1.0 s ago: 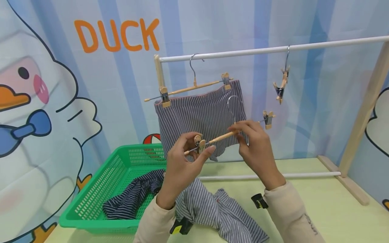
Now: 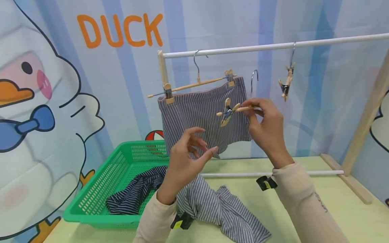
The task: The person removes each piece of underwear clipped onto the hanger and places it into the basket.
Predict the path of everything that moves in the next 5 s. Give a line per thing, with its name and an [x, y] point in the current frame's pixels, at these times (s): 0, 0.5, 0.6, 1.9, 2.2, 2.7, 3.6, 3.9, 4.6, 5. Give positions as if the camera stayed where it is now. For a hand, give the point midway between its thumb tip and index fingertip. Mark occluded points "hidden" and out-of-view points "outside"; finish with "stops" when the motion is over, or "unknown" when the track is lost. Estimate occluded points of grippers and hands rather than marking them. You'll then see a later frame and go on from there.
wooden clip hanger: [248, 108] [248, 90] [249, 87] [250, 60] [255, 59] [253, 64] [260, 81] [254, 82] stops
left hand: [209, 139] [205, 136] [205, 136] [202, 134] [202, 134] [204, 135] [205, 136] [206, 137] [211, 145] [216, 154]
right hand: [241, 108] [240, 93] [241, 90] [242, 72] [241, 71] [241, 75] [245, 81] [247, 85] [253, 111] [252, 126]

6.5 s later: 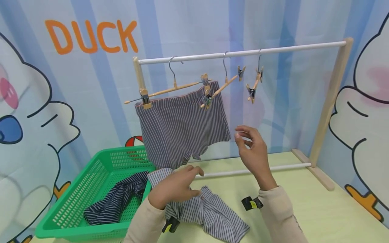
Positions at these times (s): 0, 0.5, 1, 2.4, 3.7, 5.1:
light gray striped underwear: [194, 207] [194, 207] [198, 205] [204, 201] [205, 175] [176, 176]
left hand: [201, 180] [200, 190] [199, 199] [194, 182] [192, 167] [176, 151]
right hand: [232, 130] [231, 132] [232, 131] [230, 133] [221, 140] [224, 140]

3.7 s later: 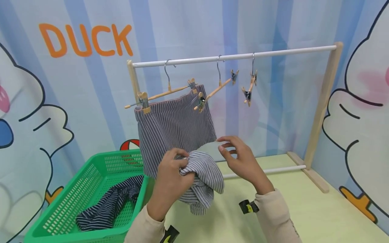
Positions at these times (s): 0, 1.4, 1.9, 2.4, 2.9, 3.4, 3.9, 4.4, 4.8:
light gray striped underwear: [199, 178] [170, 179] [139, 174] [126, 173] [118, 167] [111, 173] [105, 178] [93, 208] [93, 208]
left hand: [186, 170] [171, 154] [152, 152] [141, 151] [130, 153] [123, 156] [124, 161] [127, 162] [130, 151]

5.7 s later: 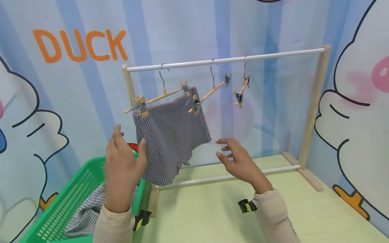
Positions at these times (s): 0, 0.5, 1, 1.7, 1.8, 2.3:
left hand: [136, 131] [134, 108] [145, 104] [152, 106] [152, 106] unknown

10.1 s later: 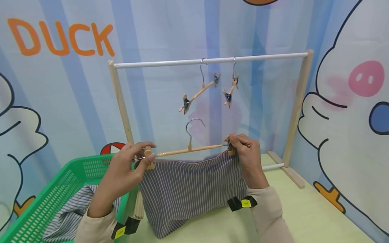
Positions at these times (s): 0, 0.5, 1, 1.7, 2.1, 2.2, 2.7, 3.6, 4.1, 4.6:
purple-gray striped underwear: [191, 190] [194, 190] [187, 200] [184, 200] [182, 200] [182, 200] [181, 201] [180, 206] [181, 206] [182, 215]

